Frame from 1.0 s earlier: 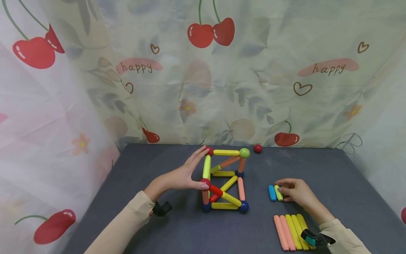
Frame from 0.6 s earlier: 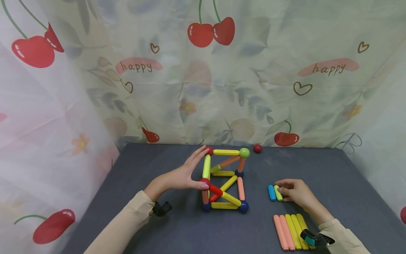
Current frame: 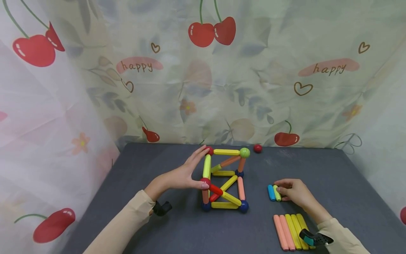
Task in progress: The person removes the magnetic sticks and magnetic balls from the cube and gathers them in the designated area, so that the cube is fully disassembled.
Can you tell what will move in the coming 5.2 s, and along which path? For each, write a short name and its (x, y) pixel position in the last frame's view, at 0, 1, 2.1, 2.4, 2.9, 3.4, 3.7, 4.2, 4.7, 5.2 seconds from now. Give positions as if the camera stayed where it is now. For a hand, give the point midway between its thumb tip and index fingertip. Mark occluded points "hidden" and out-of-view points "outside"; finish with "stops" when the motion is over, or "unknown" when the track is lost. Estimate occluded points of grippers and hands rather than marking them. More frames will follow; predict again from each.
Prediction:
short red magnetic stick: (216, 190) (216, 190) (216, 190) (216, 190) (216, 190) (216, 188) (216, 188) (217, 186) (219, 185) (225, 182)
right hand: (273, 184) (273, 183) (226, 179) (215, 183) (212, 186) (212, 185) (212, 184) (213, 183) (213, 183) (221, 180)

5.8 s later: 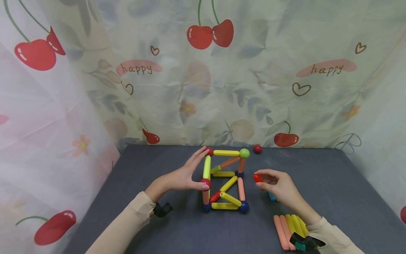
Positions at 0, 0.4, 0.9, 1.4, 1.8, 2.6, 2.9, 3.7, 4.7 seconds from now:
short red magnetic stick: (259, 179) (277, 184) (283, 188) (283, 191) stops
right hand: (253, 176) (270, 177) (277, 181) (277, 184) (278, 184) (278, 185) (278, 185) (279, 182) (230, 194)

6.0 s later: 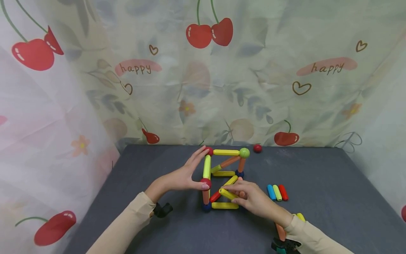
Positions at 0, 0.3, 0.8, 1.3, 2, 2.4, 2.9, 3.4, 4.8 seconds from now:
long yellow magnetic stick: (230, 195) (230, 195) (243, 195) (274, 193) (305, 210) (309, 216) (311, 225) (312, 227) (308, 220)
right hand: (226, 192) (227, 192) (239, 191) (266, 184) (296, 198) (300, 204) (301, 211) (301, 213) (279, 188)

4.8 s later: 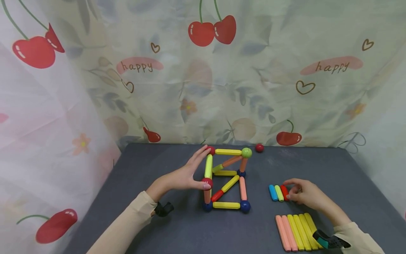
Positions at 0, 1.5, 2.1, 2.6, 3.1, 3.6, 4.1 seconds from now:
magnetic stick-and-ball cube frame: (226, 180) (226, 180) (226, 180) (224, 178) (217, 175) stops
red magnetic ball: (207, 183) (207, 183) (205, 184) (211, 186) (221, 182) (232, 177) (238, 172)
long lime-green magnetic stick: (209, 167) (209, 167) (209, 167) (208, 168) (209, 168) (214, 169) (218, 171)
left hand: (211, 164) (210, 153) (215, 150) (212, 150) (204, 155) (204, 162) (209, 168)
right hand: (281, 188) (234, 173) (203, 183) (208, 184) (217, 181) (227, 175) (232, 171)

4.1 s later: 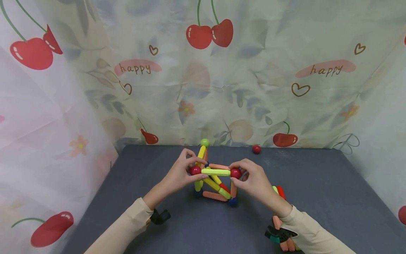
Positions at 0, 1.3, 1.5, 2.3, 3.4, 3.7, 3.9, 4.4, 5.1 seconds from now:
red magnetic ball: (235, 173) (239, 175) (239, 175) (238, 174) (247, 168) (253, 161) (259, 157) (269, 150) (268, 152)
right hand: (229, 172) (231, 174) (231, 175) (231, 173) (235, 169) (242, 162) (249, 159) (262, 151) (262, 151)

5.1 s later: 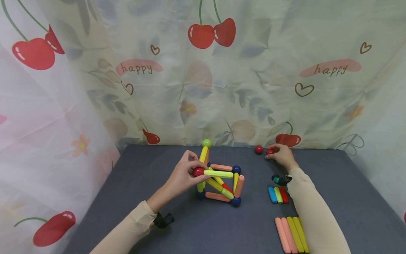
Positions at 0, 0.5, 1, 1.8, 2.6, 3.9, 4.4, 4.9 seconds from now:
long lime-green magnetic stick: (219, 174) (219, 173) (219, 174) (219, 173) (217, 174) (222, 170) (244, 174) (267, 198)
left hand: (209, 173) (209, 173) (208, 172) (206, 170) (206, 162) stops
right hand: (264, 151) (264, 152) (267, 149) (216, 162) (207, 172) (214, 170) (233, 166) (259, 184)

